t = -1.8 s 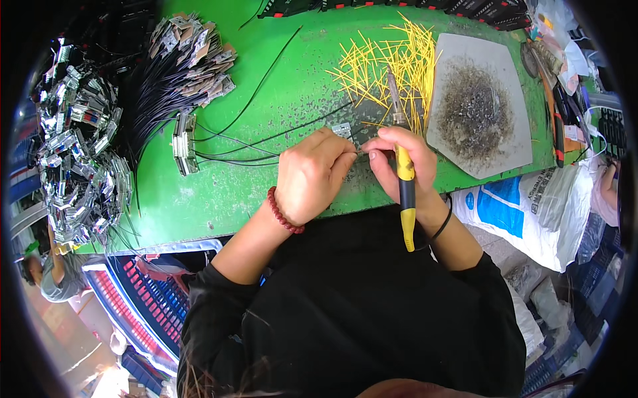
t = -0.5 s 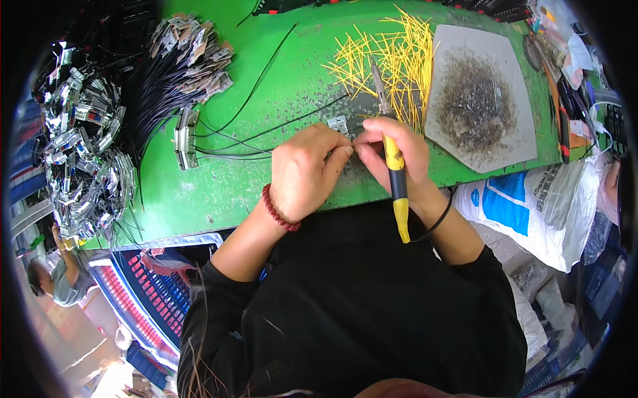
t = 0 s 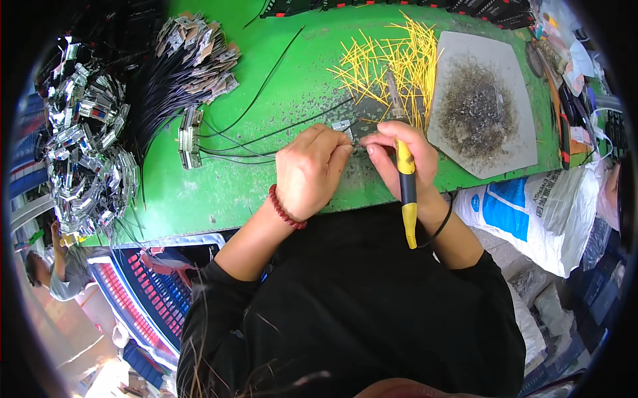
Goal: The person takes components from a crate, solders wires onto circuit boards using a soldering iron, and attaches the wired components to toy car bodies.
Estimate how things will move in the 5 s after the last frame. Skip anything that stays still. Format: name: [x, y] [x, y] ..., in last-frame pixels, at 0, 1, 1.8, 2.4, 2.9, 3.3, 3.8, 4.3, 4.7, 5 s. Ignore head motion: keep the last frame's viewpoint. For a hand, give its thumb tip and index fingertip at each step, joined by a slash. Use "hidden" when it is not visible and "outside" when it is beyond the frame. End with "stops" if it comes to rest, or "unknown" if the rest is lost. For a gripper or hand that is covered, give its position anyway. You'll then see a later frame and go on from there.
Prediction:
yellow and black soldering iron: [406, 163] [529, 176] [495, 177] [436, 175] [439, 174] [438, 175] [430, 174] [442, 177] [435, 170] [415, 140]
small white circuit board: [342, 128] [345, 138] [351, 139] [353, 139] stops
left hand: [341, 147]/[341, 144] [335, 146]/[337, 142] [342, 143]/[339, 142] [345, 144]/[341, 141] [345, 142]/[343, 138] [345, 142]/[343, 140] [346, 140]/[341, 139] [345, 139]/[340, 139] [344, 145]/[341, 139] [351, 143]/[350, 134]
right hand: [370, 145]/[380, 125] [520, 153]/[521, 150] [481, 161]/[483, 157] [408, 166]/[416, 159] [413, 163]/[420, 156] [412, 166]/[417, 159] [402, 163]/[412, 157] [418, 165]/[426, 159] [407, 150]/[405, 134] [378, 127]/[387, 100]

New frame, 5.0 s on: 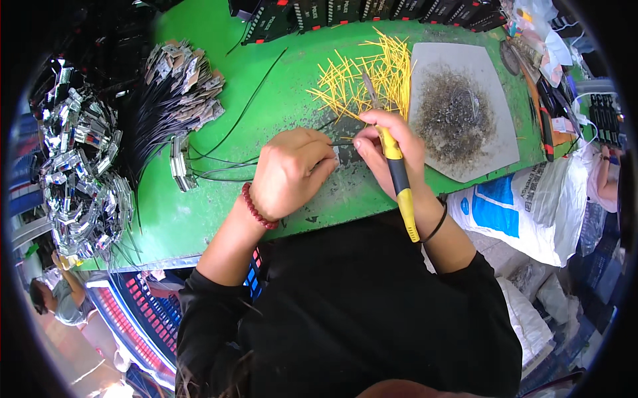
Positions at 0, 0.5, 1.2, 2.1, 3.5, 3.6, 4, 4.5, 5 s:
yellow and black soldering iron: [392, 151] [387, 161] [410, 173] [389, 162] [514, 169] [516, 173] [426, 177] [417, 176] [417, 175]
left hand: [331, 159]/[329, 151] [333, 152]/[332, 149] [338, 167]/[336, 164] [338, 169]/[334, 167] [316, 158]/[317, 157] [319, 155]/[318, 154] [322, 156]/[320, 155] stops
right hand: [356, 142]/[363, 115] [352, 144]/[360, 124] [371, 157]/[380, 138] [348, 162]/[356, 129] [502, 151]/[503, 148] [506, 158]/[508, 155] [401, 169]/[403, 160] [388, 171]/[395, 162] [388, 168]/[395, 160]

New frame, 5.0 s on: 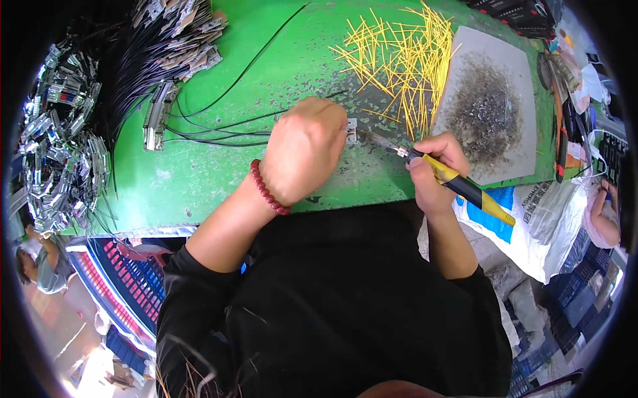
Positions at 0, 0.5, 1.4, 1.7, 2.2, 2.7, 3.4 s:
yellow and black soldering iron: [440, 171] [439, 170] [450, 176] [451, 176] [452, 175] [453, 174] [389, 107]
small white circuit board: [351, 130] [351, 129] [351, 128] [347, 95] [351, 131] stops
left hand: [336, 129]/[337, 125] [334, 125]/[334, 124] [336, 125]/[336, 123] [323, 94]/[319, 90] [324, 117]/[323, 110] [284, 37]/[262, 26] [287, 118]/[281, 115]
right hand: [410, 156]/[418, 148] [408, 156]/[417, 148] [423, 158]/[428, 150] [427, 160]/[432, 151] [429, 157]/[433, 149] [433, 158]/[436, 148] [343, 96]/[353, 69]

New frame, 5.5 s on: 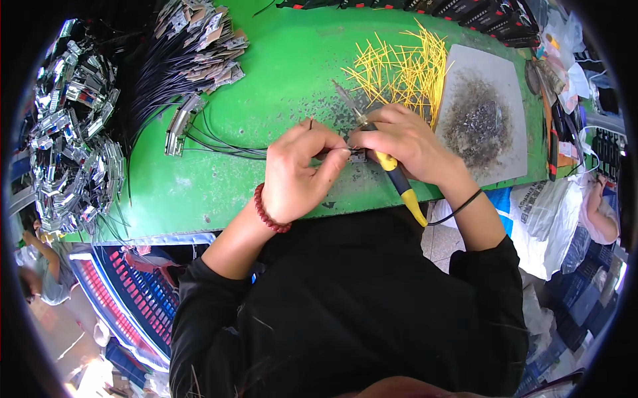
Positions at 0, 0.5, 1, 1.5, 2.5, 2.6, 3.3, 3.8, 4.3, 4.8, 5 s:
yellow and black soldering iron: [384, 157] [381, 153] [456, 183] [519, 185] [443, 185] [440, 187] [432, 183] [438, 184] [436, 183] [429, 179] [444, 184]
small white circuit board: [359, 153] [353, 150] [355, 143] [349, 143] [360, 142] stops
right hand: [375, 152]/[359, 139] [368, 152]/[356, 138] [430, 164]/[440, 133] [510, 167]/[513, 165] [419, 179]/[428, 170] [414, 179]/[423, 170] [404, 174]/[415, 165] [411, 175]/[421, 168] [408, 173]/[419, 166] [403, 172]/[412, 164] [418, 172]/[427, 163]

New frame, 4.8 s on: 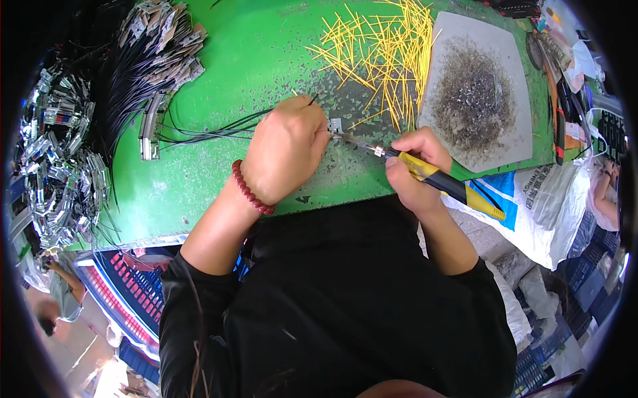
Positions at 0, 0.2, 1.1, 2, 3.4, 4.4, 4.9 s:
yellow and black soldering iron: [418, 167] [435, 172] [383, 105] [392, 131] [381, 141] [468, 181] [526, 172]
right hand: [386, 160]/[397, 150] [403, 159]/[414, 148] [347, 96]/[352, 69] [356, 119]/[364, 95] [349, 124]/[350, 105] [450, 165]/[440, 134] [517, 146]/[520, 146]

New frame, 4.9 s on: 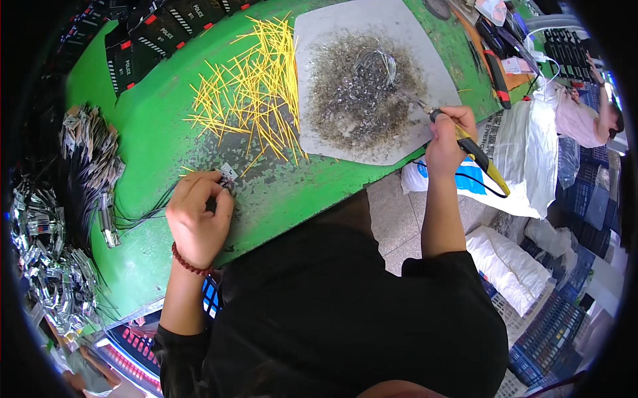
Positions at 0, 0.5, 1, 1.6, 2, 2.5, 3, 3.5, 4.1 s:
yellow and black soldering iron: [460, 135] [457, 135] [409, 155] [324, 179] [320, 178] [317, 177] [321, 178] [322, 179] [315, 181]
left hand: [217, 190]/[215, 191] [217, 186]/[214, 186] [223, 183]/[221, 183] [225, 180]/[221, 182] [226, 179]/[221, 185] [227, 179]/[223, 182] [225, 179]/[221, 180] [221, 179]/[217, 180] [223, 174]/[217, 178]
right hand: [440, 113]/[443, 110] [436, 118]/[440, 115] [377, 148]/[383, 130] [291, 182]/[301, 163] [289, 182]/[297, 163] [287, 181]/[292, 166] [291, 180]/[300, 162] [289, 183]/[299, 163] [281, 185]/[290, 167]

